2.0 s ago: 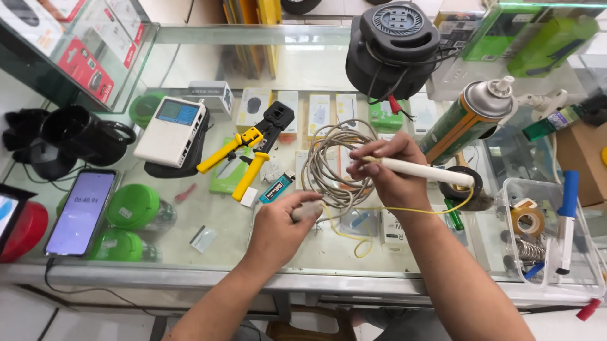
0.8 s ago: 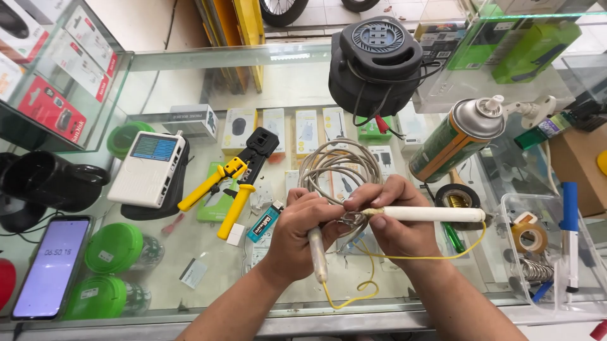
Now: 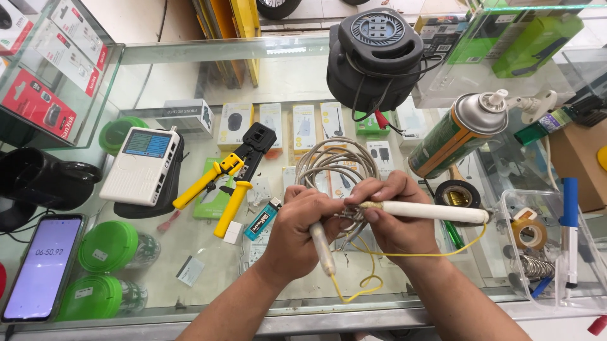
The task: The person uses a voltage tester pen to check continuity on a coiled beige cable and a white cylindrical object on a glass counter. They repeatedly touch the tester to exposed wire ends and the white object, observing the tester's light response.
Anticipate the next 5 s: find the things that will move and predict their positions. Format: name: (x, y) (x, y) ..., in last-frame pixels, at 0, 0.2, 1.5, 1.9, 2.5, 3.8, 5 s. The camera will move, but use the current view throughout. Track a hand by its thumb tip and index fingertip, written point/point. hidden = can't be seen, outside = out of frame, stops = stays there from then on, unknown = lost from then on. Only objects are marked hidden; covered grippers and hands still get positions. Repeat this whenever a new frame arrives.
white cylindrical tester probe: (427, 211) (436, 205) (433, 202) (429, 205) (432, 203) stops
blue-tipped clear voltage tester pen: (321, 246) (278, 228) hidden (251, 332) (287, 304) (325, 327) (277, 263)
coiled beige cable: (337, 178) (336, 189) (350, 198) (341, 199) (337, 197) (343, 200) (343, 196)
left hand: (350, 221)/(347, 213) (316, 211)/(320, 181) unknown
right hand: (369, 211)/(383, 202) (374, 201)/(390, 194) (366, 195)/(381, 189) (362, 201)/(381, 196) (369, 198)/(386, 192) (364, 203)/(382, 196) (371, 200)/(389, 193)

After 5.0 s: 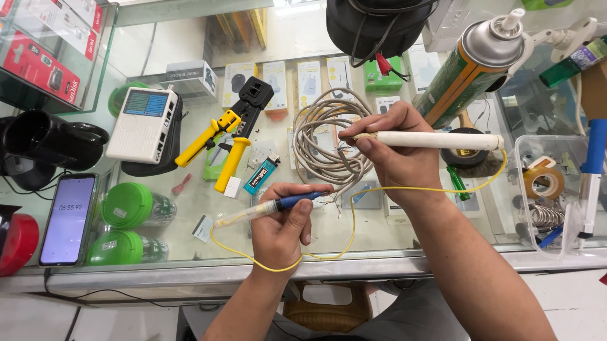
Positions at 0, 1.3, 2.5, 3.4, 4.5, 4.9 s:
white cylindrical tester probe: (430, 140) (433, 141) (435, 141) (436, 140) (426, 144) (407, 152)
blue-tipped clear voltage tester pen: (268, 207) (263, 208) (267, 210) (291, 238) (264, 218) (252, 218)
coiled beige cable: (332, 139) (332, 141) (331, 139) (332, 141) (327, 141) (317, 141)
left hand: (306, 200)/(305, 196) (303, 203)/(306, 197) (308, 208)/(310, 200) (335, 228)/(332, 215) (306, 207)/(308, 200) (296, 201)/(298, 192)
right hand: (360, 141)/(380, 133) (359, 140)/(380, 134) (361, 141)/(381, 134) (361, 141)/(382, 134) (357, 147)/(374, 139) (340, 162)/(355, 157)

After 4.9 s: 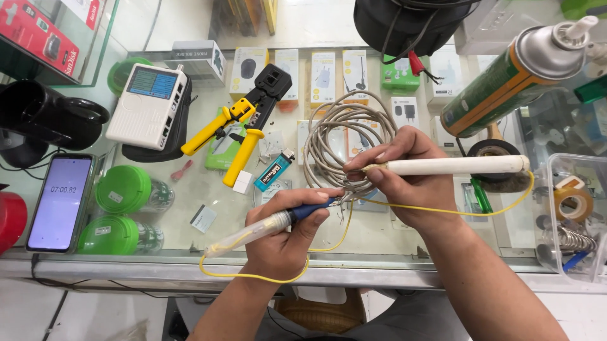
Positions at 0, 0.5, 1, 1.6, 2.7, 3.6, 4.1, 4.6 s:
white cylindrical tester probe: (450, 166) (446, 165) (440, 167) (439, 158) (442, 156) (445, 187) (399, 262) (363, 243)
blue-tipped clear voltage tester pen: (272, 224) (266, 216) (264, 215) (269, 217) (266, 216) (251, 200) (249, 209) (241, 221)
coiled beige cable: (349, 144) (345, 141) (343, 141) (344, 140) (344, 141) (332, 147) (329, 156) (338, 159)
left hand: (323, 210)/(324, 199) (315, 204)/(317, 193) (315, 201)/(317, 191) (320, 205)/(321, 195) (318, 205)/(320, 196) (300, 196)/(298, 187) (295, 203)/(296, 194) (283, 213)/(287, 202)
right hand: (372, 169)/(387, 165) (372, 170)/(388, 164) (371, 176)/(385, 166) (370, 173)/(381, 164) (372, 169)/(381, 163) (366, 163)/(382, 157) (406, 219)/(410, 218) (388, 243)/(392, 234)

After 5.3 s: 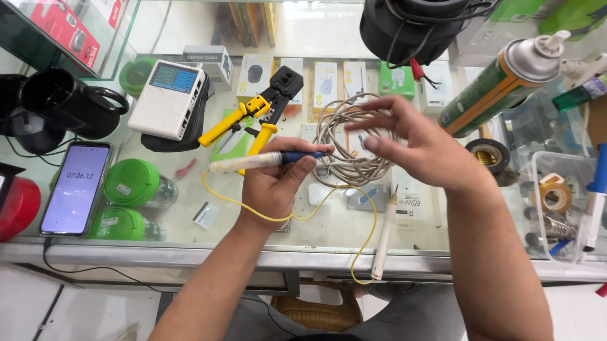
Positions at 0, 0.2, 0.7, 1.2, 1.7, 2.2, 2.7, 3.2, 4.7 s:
blue-tipped clear voltage tester pen: (267, 160) (269, 162) (271, 175) (292, 162) (303, 197) (323, 201) (283, 192) (281, 186) (343, 215)
coiled beige cable: (353, 140) (358, 131) (353, 120) (342, 106) (342, 104) (342, 105) (341, 107) (343, 110) (349, 110)
left hand: (311, 157)/(314, 150) (315, 156)/(316, 150) (318, 164)/(319, 159) (317, 131)/(332, 130) (329, 143)/(336, 140) (328, 140)/(328, 140) (324, 142)/(331, 146) (340, 161)/(331, 150) (381, 263)/(399, 254)
right hand: (368, 144)/(358, 111) (353, 173)/(343, 162) (348, 151)/(339, 145) (366, 134)/(356, 142) (350, 153)/(344, 155) (350, 153)/(351, 158) (362, 150)/(363, 155) (366, 148)/(356, 145) (362, 138)/(355, 137)

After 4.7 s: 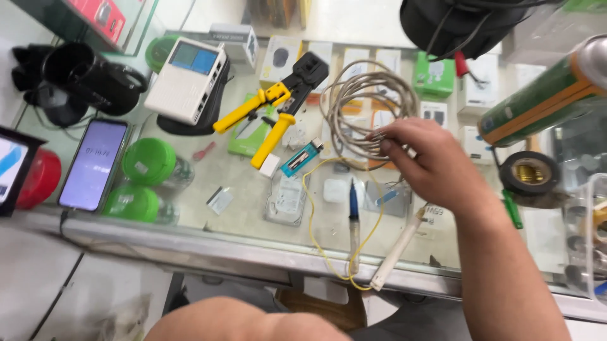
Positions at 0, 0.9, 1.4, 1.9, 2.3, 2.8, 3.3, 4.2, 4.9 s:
teal lighter: (301, 158) (308, 130) (343, 151) (348, 155) (348, 154) (348, 152) (328, 149) hidden (345, 160)
left hand: (387, 323)/(411, 311) (317, 130)/(311, 111) (357, 126)/(348, 163) (348, 134)/(356, 164) (348, 133)/(356, 164) (347, 134)/(354, 166) (332, 151)/(332, 149) (345, 124)/(351, 124) (343, 147)/(340, 142)
right hand: (382, 146)/(374, 145) (383, 147)/(372, 144) (387, 144)/(375, 151) (379, 151)/(370, 157) (378, 150)/(368, 156) (379, 150)/(368, 155) (382, 147)/(372, 153) (378, 157)/(372, 162) (400, 135)/(395, 131)

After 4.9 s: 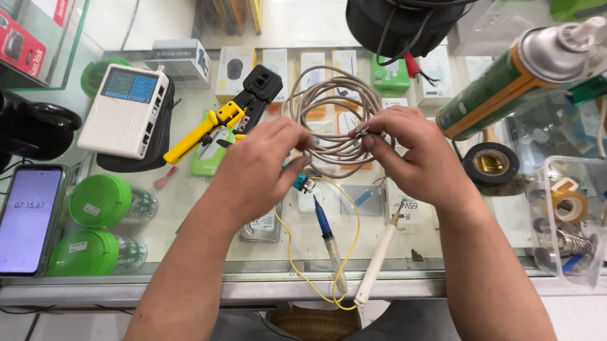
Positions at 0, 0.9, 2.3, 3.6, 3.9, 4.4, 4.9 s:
white cylindrical tester probe: (377, 260) (377, 260) (377, 260) (377, 260) (377, 260) (357, 293) (490, 299)
blue-tipped clear voltage tester pen: (330, 243) (301, 220) (293, 132) (281, 130) (272, 125) (266, 123) (258, 121)
coiled beige cable: (334, 121) (347, 128) (332, 110) (330, 116) (329, 124) (321, 132) (311, 130)
left hand: (307, 158)/(303, 154) (309, 201)/(313, 194) (340, 120)/(340, 120) (332, 124)/(324, 124) (324, 121)/(315, 122) (317, 119)/(307, 122) (309, 118)/(301, 119)
right hand: (364, 139)/(358, 136) (368, 138)/(362, 142) (365, 136)/(366, 130) (384, 156)/(370, 128) (422, 228)/(402, 213) (372, 280)/(366, 271) (461, 299)/(460, 272)

